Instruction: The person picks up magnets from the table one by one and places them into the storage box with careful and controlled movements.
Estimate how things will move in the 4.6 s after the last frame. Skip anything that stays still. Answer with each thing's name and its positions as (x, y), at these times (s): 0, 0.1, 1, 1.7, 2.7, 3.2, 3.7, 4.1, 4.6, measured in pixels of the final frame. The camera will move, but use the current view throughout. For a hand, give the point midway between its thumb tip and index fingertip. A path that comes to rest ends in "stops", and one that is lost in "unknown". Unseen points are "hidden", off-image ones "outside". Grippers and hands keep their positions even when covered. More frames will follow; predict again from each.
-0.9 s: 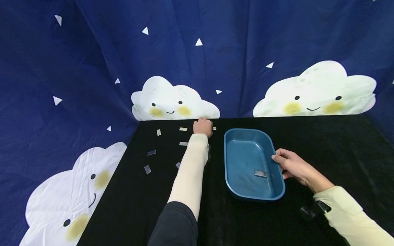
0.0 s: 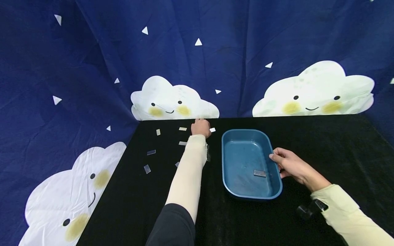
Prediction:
small silver rectangular magnet: (212, 130) (213, 130) (214, 127) (212, 125) (205, 119) (212, 124) (224, 127) (233, 133) (240, 137)
blue plastic storage box: (251, 164) (251, 164) (250, 164) (250, 164) (240, 160) (237, 162) stops
left hand: (211, 130) (211, 130) (212, 128) (208, 126) (203, 119) (211, 124) (222, 127) (233, 133) (239, 137)
right hand: (271, 157) (270, 156) (269, 156) (269, 156) (260, 152) (256, 153) stops

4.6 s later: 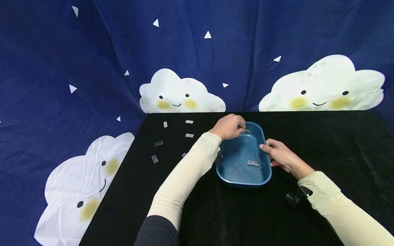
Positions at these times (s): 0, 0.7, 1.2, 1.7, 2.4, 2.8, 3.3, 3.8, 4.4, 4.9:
small silver rectangular magnet: (246, 131) (250, 135) (250, 138) (249, 142) stops
left hand: (245, 130) (249, 135) (249, 138) (246, 142) (247, 142) (249, 143) (247, 141) (246, 135) (236, 124) (225, 122)

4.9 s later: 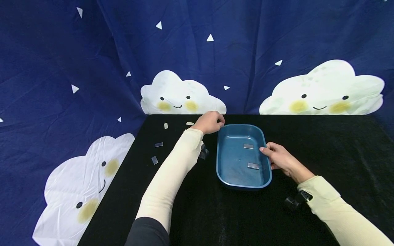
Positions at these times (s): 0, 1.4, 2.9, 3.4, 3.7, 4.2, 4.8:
small silver rectangular magnet: (190, 137) (190, 137) (191, 137) (191, 136) (191, 137) (193, 132) (199, 125)
left hand: (226, 124) (192, 130) (189, 138) (189, 139) (189, 140) (191, 135) (197, 129)

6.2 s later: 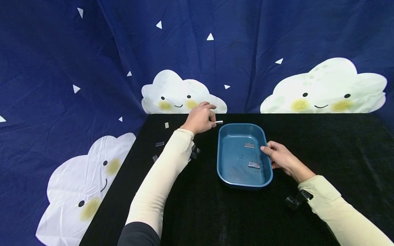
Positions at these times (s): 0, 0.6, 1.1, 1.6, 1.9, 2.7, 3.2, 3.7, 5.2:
small silver rectangular magnet: (219, 122) (238, 135) (244, 143) (246, 146) (248, 151) stops
left hand: (216, 124) (235, 137) (241, 144) (245, 146) (243, 148) (247, 149) (246, 150) (252, 146) (248, 133)

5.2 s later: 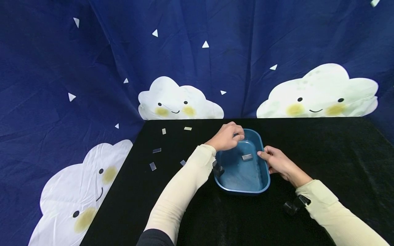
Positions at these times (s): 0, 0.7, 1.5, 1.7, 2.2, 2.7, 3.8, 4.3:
left hand: (245, 138) (237, 131) (221, 127) (215, 124) (195, 129) (180, 131) (187, 127) (189, 131)

